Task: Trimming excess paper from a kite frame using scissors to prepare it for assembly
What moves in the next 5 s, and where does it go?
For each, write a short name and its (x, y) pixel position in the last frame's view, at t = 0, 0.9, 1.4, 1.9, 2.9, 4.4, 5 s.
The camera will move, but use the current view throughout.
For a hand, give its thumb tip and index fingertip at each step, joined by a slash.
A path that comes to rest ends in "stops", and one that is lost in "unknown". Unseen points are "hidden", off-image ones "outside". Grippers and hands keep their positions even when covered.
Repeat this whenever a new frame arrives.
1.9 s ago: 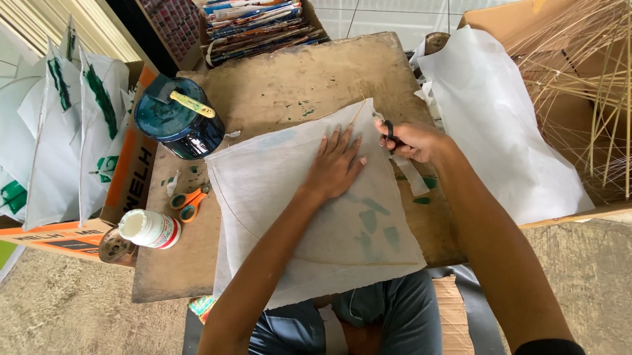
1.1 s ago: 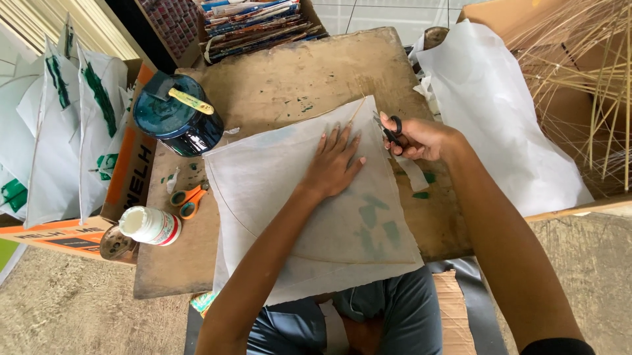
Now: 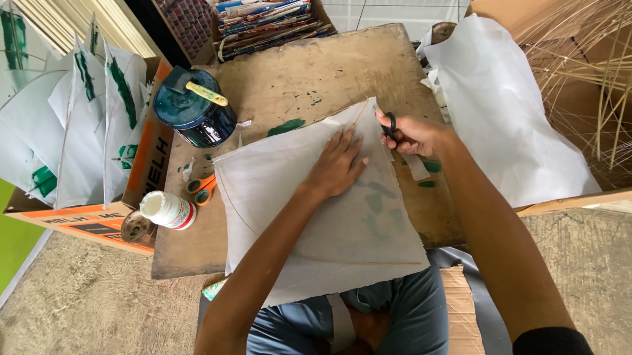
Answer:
left hand: (367, 159)/(361, 140) (369, 153)/(363, 134) (370, 153)/(362, 134) (369, 153)/(362, 134) (369, 151)/(361, 133) (355, 151)/(359, 135) (354, 152)/(359, 136)
right hand: (371, 112)/(381, 140) (380, 102)/(387, 136) (375, 111)/(385, 143) (373, 110)/(384, 141) (375, 116)/(388, 144) (367, 116)/(383, 137) (367, 115)/(383, 134)

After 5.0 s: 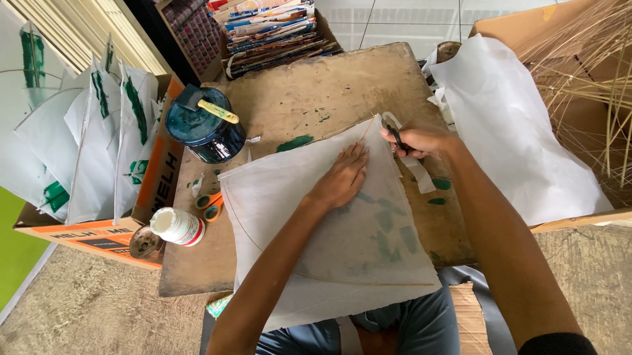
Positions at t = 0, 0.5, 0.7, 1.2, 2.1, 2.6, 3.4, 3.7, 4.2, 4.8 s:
black-handled scissors: (395, 136) (407, 131) (406, 137) (398, 138) (398, 133) (402, 126) (421, 106) (417, 114) (438, 114) (429, 118)
left hand: (363, 168)/(369, 153) (364, 170)/(368, 153) (364, 170)/(368, 154) (364, 171)/(368, 155) (365, 172)/(369, 155) (365, 172)/(369, 156) (387, 165)/(383, 143) (392, 164)/(389, 147) (373, 161)/(374, 143) (356, 156)/(350, 152)
right hand: (377, 133)/(392, 151) (397, 115)/(403, 145) (397, 124)/(404, 155) (383, 129)/(394, 154) (384, 122)/(394, 147) (389, 113)/(397, 141) (414, 102)/(401, 117) (408, 110)/(396, 122) (430, 117)/(414, 117) (418, 125)/(408, 124)

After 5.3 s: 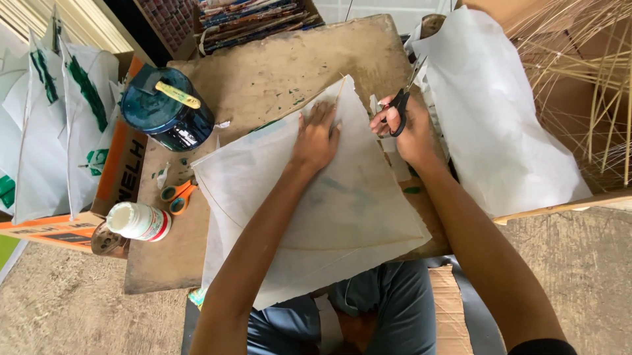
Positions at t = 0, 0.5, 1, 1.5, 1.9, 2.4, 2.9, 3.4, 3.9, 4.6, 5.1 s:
black-handled scissors: (403, 100) (381, 111) (394, 104) (392, 104) (394, 98) (414, 89) (402, 96) (391, 101) (385, 105) (390, 96) (367, 116)
white paper kite with bamboo frame: (307, 192) (305, 193) (307, 191) (312, 171) (309, 167) (308, 166) (310, 166) (308, 165) (308, 165) (332, 160) (335, 154)
left hand: (339, 125)/(336, 105) (343, 120)/(341, 102) (351, 154)/(340, 131) (359, 134)/(349, 113) (357, 134)/(351, 112) (362, 152)/(352, 125) (371, 150)/(355, 122) (364, 154)/(349, 122) (342, 169)/(328, 139) (364, 177)/(369, 137) (304, 171)/(294, 147)
right hand: (389, 108)/(382, 104) (369, 120)/(365, 116) (380, 115)/(374, 109) (376, 117)/(372, 109) (381, 102)/(372, 109) (404, 94)/(388, 95) (390, 100)/(381, 101) (380, 103)/(371, 110) (374, 111)/(367, 112) (384, 108)/(367, 101) (359, 135)/(350, 127)

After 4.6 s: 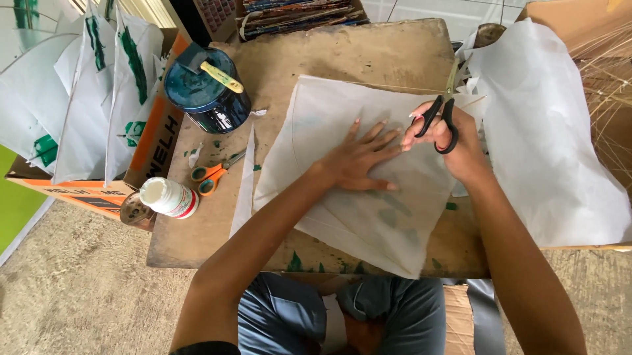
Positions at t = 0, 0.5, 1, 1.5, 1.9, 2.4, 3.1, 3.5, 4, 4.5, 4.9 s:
black-handled scissors: (443, 108) (413, 126) (410, 134) (385, 146) (368, 161) (366, 165) (361, 171) (358, 170) (358, 167) (357, 179) (381, 162)
white paper kite with bamboo frame: (365, 166) (369, 160) (388, 142) (401, 139) (403, 143) (407, 138) (408, 142) (414, 141) (415, 139) (412, 142) (410, 139)
left hand: (398, 187)/(407, 146) (335, 173)/(327, 146) (358, 149)/(359, 123) (332, 154)/(330, 130) (340, 171)/(333, 144) (327, 159)/(320, 132) (317, 156)/(319, 130) (323, 156)/(320, 130) (294, 154)/(306, 124) (309, 152)/(314, 133) (315, 153)/(309, 137)
right hand: (436, 121)/(414, 110) (402, 144)/(391, 134) (392, 159)/(390, 138) (371, 166)/(365, 159) (353, 180)/(352, 165) (349, 189)/(348, 170) (347, 192)/(342, 175) (346, 190)/(343, 175) (347, 187)/(344, 174) (349, 205)/(345, 187) (362, 190)/(356, 170)

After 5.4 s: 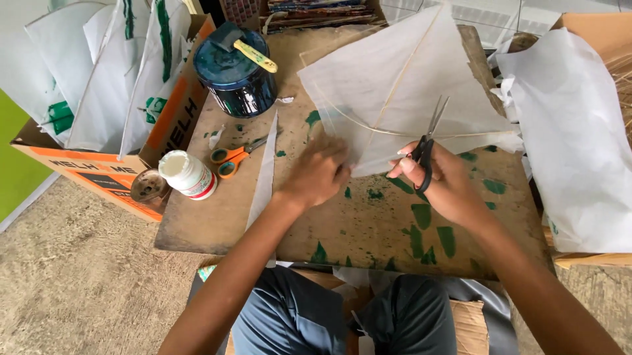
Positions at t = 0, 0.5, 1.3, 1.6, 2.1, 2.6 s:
black-handled scissors: (426, 148) (414, 166) (436, 179) (459, 186) (472, 191) (474, 192)
white paper kite with bamboo frame: (400, 97) (405, 94) (413, 98) (415, 102) (421, 101) (421, 106)
left hand: (354, 167)/(353, 150) (332, 153)/(330, 141) (364, 159)/(363, 140) (385, 164)/(384, 145) (400, 167)/(400, 147) (453, 193)/(452, 173)
right hand: (399, 162)/(398, 151) (406, 199)/(431, 148) (444, 210)/(446, 164) (469, 214)/(466, 161) (482, 219)/(473, 161) (483, 227)/(483, 176)

